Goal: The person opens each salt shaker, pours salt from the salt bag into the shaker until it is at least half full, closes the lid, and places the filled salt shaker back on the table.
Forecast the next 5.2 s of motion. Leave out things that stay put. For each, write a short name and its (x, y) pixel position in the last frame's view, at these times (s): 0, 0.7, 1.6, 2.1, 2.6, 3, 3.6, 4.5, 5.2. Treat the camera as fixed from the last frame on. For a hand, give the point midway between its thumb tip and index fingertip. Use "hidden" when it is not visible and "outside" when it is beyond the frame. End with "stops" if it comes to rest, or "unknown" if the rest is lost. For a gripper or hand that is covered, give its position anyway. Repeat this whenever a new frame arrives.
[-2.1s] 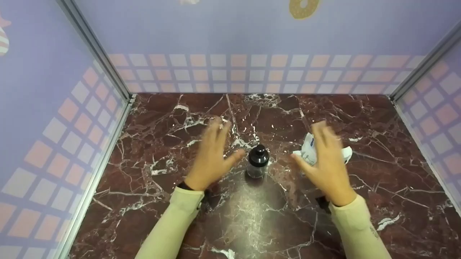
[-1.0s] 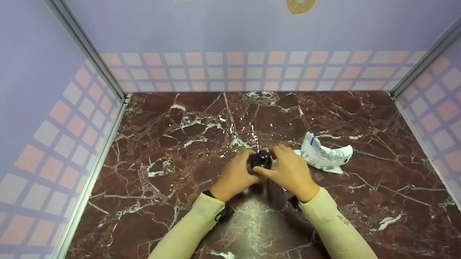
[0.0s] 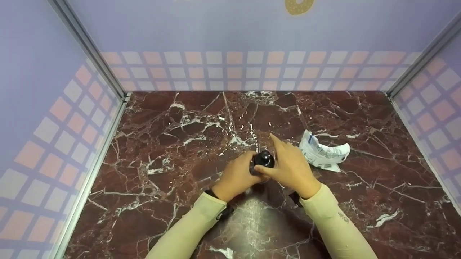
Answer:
black shaker lid: (264, 160) (264, 161) (266, 160) (285, 148) (283, 154) (283, 155) (282, 156) (278, 146) (283, 146)
white salt bag: (323, 153) (323, 153) (323, 153) (323, 153) (323, 153) (323, 153) (323, 153) (323, 153) (313, 155)
right hand: (261, 148) (263, 151) (262, 153) (283, 141) (281, 150) (281, 149) (278, 157) (280, 149) (315, 148)

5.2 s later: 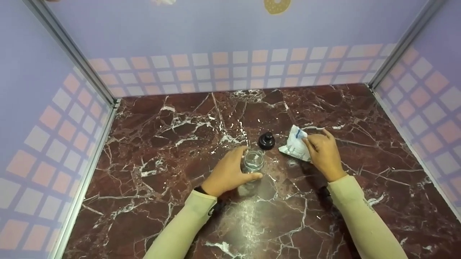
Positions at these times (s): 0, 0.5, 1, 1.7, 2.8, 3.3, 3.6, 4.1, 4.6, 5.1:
white salt bag: (298, 145) (292, 154) (266, 191) (267, 168) (285, 138) (290, 136) (291, 137) (291, 137) (287, 134) (287, 132)
left hand: (252, 158) (274, 153) (273, 177) (260, 159) (266, 144) (266, 146) (266, 149) (263, 151) (259, 149) (259, 149)
right hand: (302, 139) (298, 147) (273, 176) (278, 164) (300, 126) (309, 121) (312, 120) (310, 118) (310, 117) (309, 111)

